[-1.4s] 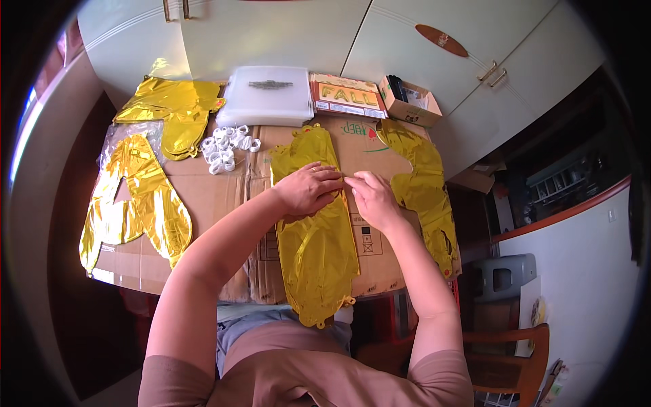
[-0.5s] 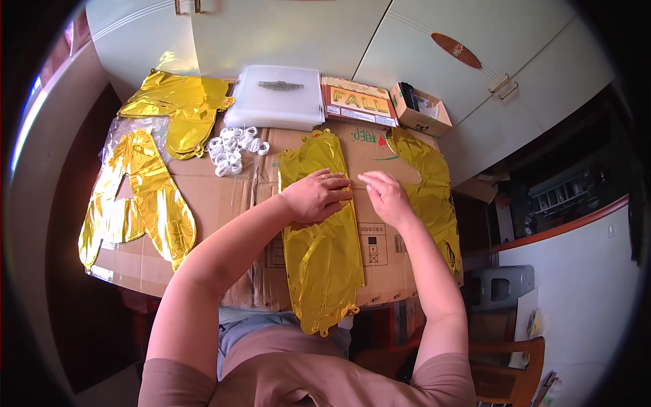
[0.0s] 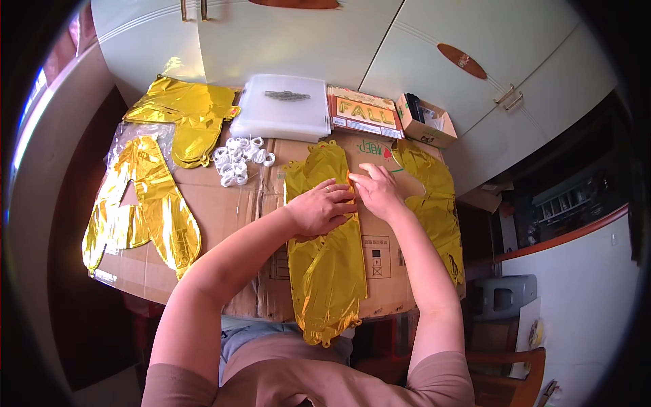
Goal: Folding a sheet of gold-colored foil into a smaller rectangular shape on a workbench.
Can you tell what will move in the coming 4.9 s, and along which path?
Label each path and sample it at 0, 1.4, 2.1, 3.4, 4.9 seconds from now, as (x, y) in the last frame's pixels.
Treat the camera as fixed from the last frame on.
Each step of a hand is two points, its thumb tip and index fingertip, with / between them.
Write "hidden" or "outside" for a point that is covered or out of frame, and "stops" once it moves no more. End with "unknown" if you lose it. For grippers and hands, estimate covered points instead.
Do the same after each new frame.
gold foil balloon sheet: (324, 241) (328, 242) (325, 247) (326, 250) (321, 289)
left hand: (344, 220)/(355, 208) (346, 218)/(357, 207) (344, 217)/(356, 206) (346, 217)/(356, 206) (342, 282)/(358, 276)
right hand: (361, 184)/(353, 175) (357, 160)/(353, 144) (336, 336)/(333, 321) (336, 320)/(331, 309) (338, 363)/(332, 352)

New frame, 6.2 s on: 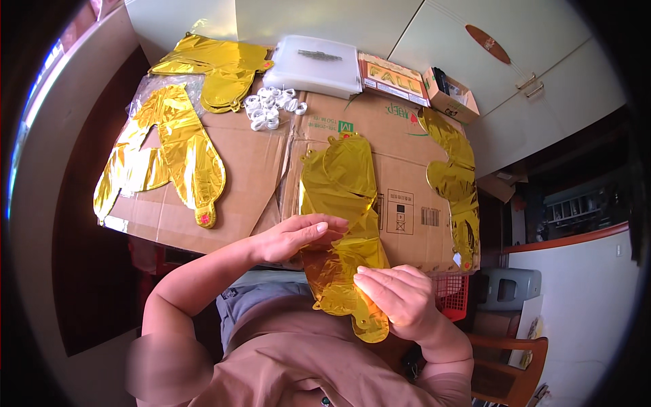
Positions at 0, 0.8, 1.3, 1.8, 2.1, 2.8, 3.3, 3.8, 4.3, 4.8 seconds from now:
gold foil balloon sheet: (342, 234) (340, 243) (338, 243) (340, 223) (339, 213) (338, 211) (336, 210) (340, 213) stops
left hand: (326, 222)/(342, 224) (357, 246)/(382, 242) (357, 258)/(380, 254) (334, 245)/(357, 231) (306, 245)/(297, 193) (305, 251)/(288, 199) (303, 252)/(287, 198) (305, 251)/(287, 200) (292, 257)/(284, 203) (292, 258)/(293, 209)
right hand: (370, 296)/(361, 277) (367, 308)/(359, 290) unknown

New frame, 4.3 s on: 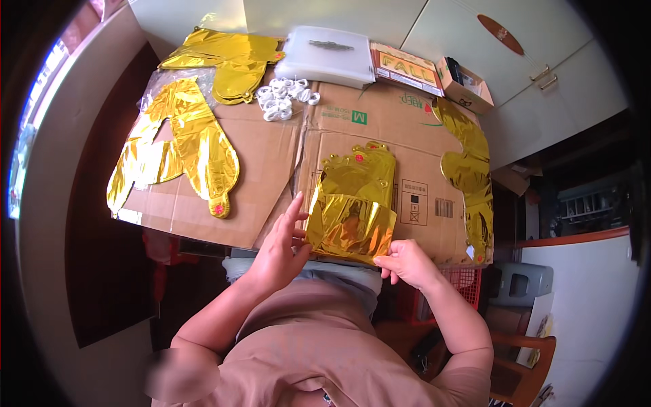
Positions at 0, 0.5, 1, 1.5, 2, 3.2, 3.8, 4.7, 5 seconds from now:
gold foil balloon sheet: (353, 207) (354, 206) (355, 206) (356, 206) (353, 200) (337, 189) stops
left hand: (306, 247)/(298, 193) (305, 247)/(307, 199) (308, 244)/(319, 216) (310, 240)/(320, 218) (312, 242)/(316, 214) (323, 242)/(343, 226) (332, 245)/(355, 232) stops
right hand: (375, 258)/(379, 264) (376, 259)/(378, 265) (378, 261)/(381, 267) (377, 259)/(382, 266) (382, 250)/(388, 256) (375, 232)/(383, 235) (363, 210)/(371, 211) (371, 205)/(379, 205) (365, 200)/(373, 204)

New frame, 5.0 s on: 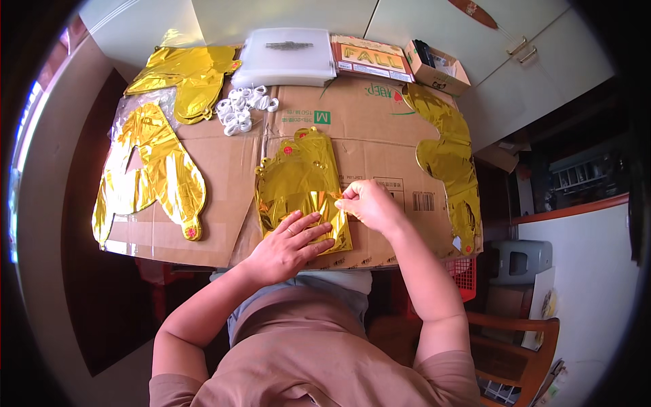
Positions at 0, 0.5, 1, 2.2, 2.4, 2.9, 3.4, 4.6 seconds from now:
gold foil balloon sheet: (302, 193) (302, 194) (299, 195) (300, 199) (303, 201) (319, 228) (317, 231) (322, 235)
left hand: (306, 254)/(333, 240) (309, 254)/(334, 242) (310, 253)/(331, 236) (282, 247)/(272, 211) (282, 246)/(270, 210) (272, 267)/(286, 233) (273, 282)/(284, 239) (282, 244)/(284, 239)
right hand: (337, 203)/(347, 205) (345, 191)/(350, 185) (342, 237)/(339, 203) (318, 234)/(328, 188) unknown

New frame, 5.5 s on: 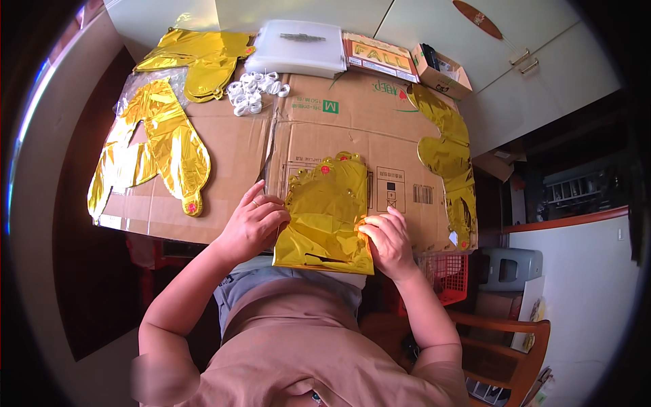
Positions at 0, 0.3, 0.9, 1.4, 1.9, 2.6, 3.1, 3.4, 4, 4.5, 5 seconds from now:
gold foil balloon sheet: (325, 217) (327, 209) (331, 194) (332, 189) (330, 189) (332, 191) (331, 192) (332, 192) stops
left hand: (281, 223)/(286, 218) (282, 218)/(286, 214) (282, 209)/(283, 190) (286, 214)/(277, 175) (285, 213)/(283, 178) (278, 209)/(286, 174) (289, 205)/(293, 175) (302, 201)/(314, 177) (330, 214)/(332, 177) stops
right hand: (365, 235)/(365, 227) (365, 231)/(367, 224) (362, 222)/(372, 223) (365, 221)/(373, 227) (365, 220)/(372, 228) (365, 217)/(373, 228) (368, 215)/(370, 225) (368, 215)/(370, 222) (368, 215)/(371, 223) (346, 214)/(360, 176) (376, 207)/(396, 174)

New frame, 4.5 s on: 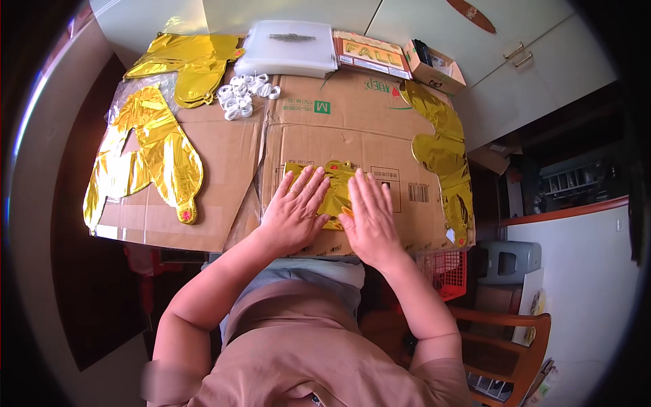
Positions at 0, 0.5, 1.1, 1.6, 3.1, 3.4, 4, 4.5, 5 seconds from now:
gold foil balloon sheet: (330, 197) (328, 198) (325, 195) (316, 197) (304, 202) (304, 201) (310, 199) (312, 200) (307, 202)
left hand: (326, 218)/(325, 179) (326, 218)/(324, 179) (324, 218)/(325, 178) (252, 224)/(243, 189) (281, 231)/(265, 184) (287, 220)/(287, 185) (312, 217)/(299, 181) (311, 218)/(296, 180) (308, 222)/(287, 180)
right hand: (341, 216)/(354, 177) (371, 207)/(390, 174) (329, 203)/(343, 167) (328, 204)/(344, 167) (316, 213)/(315, 180) (318, 212)/(314, 179) (321, 211)/(330, 172) (350, 197)/(364, 160) (313, 204)/(326, 165)

